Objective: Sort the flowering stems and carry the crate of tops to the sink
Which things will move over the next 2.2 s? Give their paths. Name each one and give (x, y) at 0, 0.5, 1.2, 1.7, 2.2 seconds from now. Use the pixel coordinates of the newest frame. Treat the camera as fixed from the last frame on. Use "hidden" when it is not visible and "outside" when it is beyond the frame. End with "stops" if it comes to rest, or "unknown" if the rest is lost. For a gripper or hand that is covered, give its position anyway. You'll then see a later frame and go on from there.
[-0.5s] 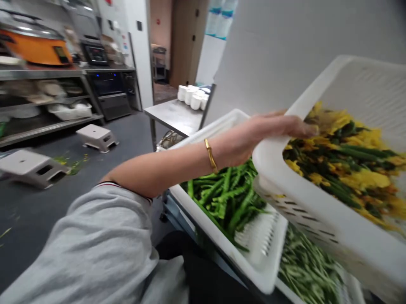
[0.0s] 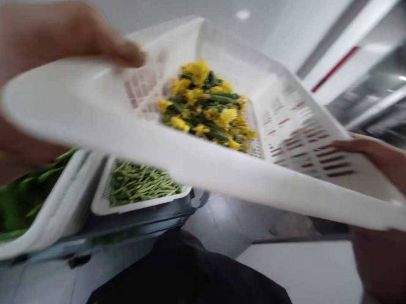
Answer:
white plastic crate of yellow flowering tops: hidden (280, 134) (281, 142) (296, 132) (294, 123)

